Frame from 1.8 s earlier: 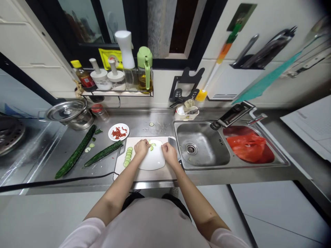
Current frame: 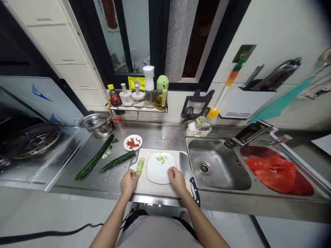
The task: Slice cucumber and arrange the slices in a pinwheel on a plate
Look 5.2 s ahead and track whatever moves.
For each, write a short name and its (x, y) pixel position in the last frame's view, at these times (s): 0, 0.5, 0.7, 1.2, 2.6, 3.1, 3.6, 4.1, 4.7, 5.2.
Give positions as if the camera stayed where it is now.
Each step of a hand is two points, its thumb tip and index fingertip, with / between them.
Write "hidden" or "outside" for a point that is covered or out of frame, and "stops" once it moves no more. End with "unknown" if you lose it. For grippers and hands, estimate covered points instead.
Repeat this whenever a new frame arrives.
thin cucumber slice: (138, 174) (157, 163) (159, 165) (165, 162) (169, 166) stops
left hand: (137, 174)/(135, 175) (157, 162)/(153, 161) (160, 163)/(157, 161) (162, 159)/(164, 161) (169, 164)/(168, 159) (167, 166)/(169, 162) stops
right hand: (169, 170)/(168, 173) (159, 162)/(158, 162) (161, 161)/(160, 163) (168, 159)/(167, 161) (171, 166)/(170, 168) (172, 168)/(172, 170) (173, 172)/(171, 170) stops

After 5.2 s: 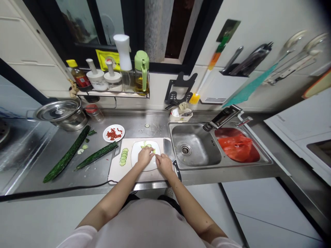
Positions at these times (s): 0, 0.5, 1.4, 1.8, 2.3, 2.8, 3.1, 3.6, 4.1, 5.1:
thin cucumber slice: (122, 164) (122, 164) (122, 164) (123, 161) (138, 157) (142, 152) (143, 153) (143, 150) (144, 151) (153, 153)
left hand: (154, 153)/(154, 150) (154, 153)/(154, 151) (123, 162)/(118, 161) (123, 160)/(121, 161) (138, 156)/(136, 153) (138, 150)/(141, 152) (142, 150)/(144, 148) (144, 152)/(141, 144) (145, 153)/(143, 148) (151, 155)/(151, 154)
right hand: (157, 158)/(156, 156) (157, 158)/(156, 156) (161, 160)/(159, 157) (159, 159)/(156, 156) (141, 153)/(140, 150) (145, 151)/(144, 152) (144, 152)/(143, 153) (146, 152)/(145, 154) (148, 153)/(147, 155) (158, 151)/(157, 152)

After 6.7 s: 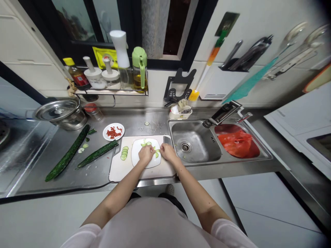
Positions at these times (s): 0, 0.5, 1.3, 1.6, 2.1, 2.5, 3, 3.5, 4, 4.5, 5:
thin cucumber slice: (123, 158) (123, 158) (123, 158) (123, 158) (123, 158) (124, 156) (138, 151) (141, 152) (142, 152) (143, 153) (145, 158)
left hand: (155, 150)/(152, 151) (155, 150)/(152, 151) (150, 154)/(148, 155) (140, 159)/(138, 161) (124, 158)/(119, 157) (125, 157)/(123, 155) (137, 149)/(136, 146) (140, 148)/(139, 145) (143, 151)/(139, 142) (144, 151)/(142, 143) (145, 157)/(145, 151)
right hand: (160, 150)/(161, 149) (158, 153)/(160, 150) (159, 150)/(160, 151) (159, 151)/(159, 153) (156, 157)/(156, 158) (155, 158)/(155, 159) (142, 147)/(141, 145) (144, 149)/(143, 151) (145, 152)/(144, 154) (146, 152)/(145, 154) (148, 158)/(147, 160)

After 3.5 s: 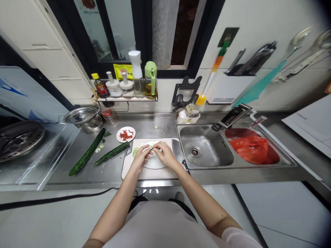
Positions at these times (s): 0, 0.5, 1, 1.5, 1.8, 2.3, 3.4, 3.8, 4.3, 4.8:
thin cucumber slice: (152, 150) (153, 151) (154, 152) (156, 158) (155, 159) (154, 158) (154, 159) (155, 159) (154, 159) (156, 165)
left hand: (151, 147)/(150, 145) (153, 150)/(150, 143) (155, 151)/(152, 143) (155, 157)/(154, 153) (152, 160)/(154, 156) (153, 160)/(154, 157) (153, 160)/(154, 158) (153, 160)/(153, 158) (152, 160)/(153, 158) (134, 158)/(132, 156)
right hand: (154, 148)/(153, 150) (155, 152)/(155, 153) (156, 152)/(155, 154) (158, 159)/(156, 161) (158, 162)/(156, 163) (157, 163)/(156, 163) (157, 164)/(157, 165) (157, 164)/(156, 164) (158, 164)/(157, 165) (162, 161)/(161, 159)

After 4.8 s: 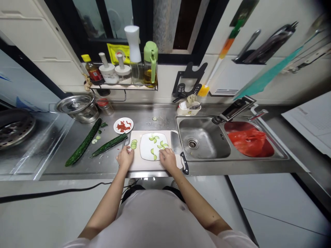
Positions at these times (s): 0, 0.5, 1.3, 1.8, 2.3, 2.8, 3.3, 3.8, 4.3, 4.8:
thin cucumber slice: (133, 146) (134, 146) (145, 149) (148, 150) (151, 152) stops
left hand: (133, 149)/(130, 148) (133, 147)/(131, 147) (143, 146)/(143, 146) (148, 149)/(146, 143) (151, 150)/(148, 145) (151, 153)/(149, 152) (151, 154)/(151, 153) stops
right hand: (161, 153)/(159, 151) (161, 152)/(158, 150) (147, 146)/(147, 148) (150, 148)/(150, 150) (153, 150)/(153, 151) (155, 151)/(154, 152) stops

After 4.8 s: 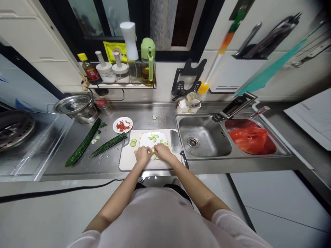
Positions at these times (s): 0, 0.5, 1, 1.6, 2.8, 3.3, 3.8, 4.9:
thin cucumber slice: (133, 144) (133, 144) (133, 144) (133, 144) (133, 144) (133, 144) (138, 141) (148, 139)
left hand: (152, 152)/(151, 153) (152, 152)/(151, 153) (152, 152)/(151, 153) (152, 152)/(151, 153) (150, 149)/(148, 148) (134, 144)/(131, 143) (137, 140)/(136, 139) (147, 135)/(147, 134)
right hand: (155, 151)/(155, 151) (158, 150)/(158, 149) (156, 153)/(157, 153) (154, 148)/(155, 148) (163, 146)/(163, 148) (165, 146)/(165, 148) (163, 145)/(162, 146) (151, 136)/(150, 138)

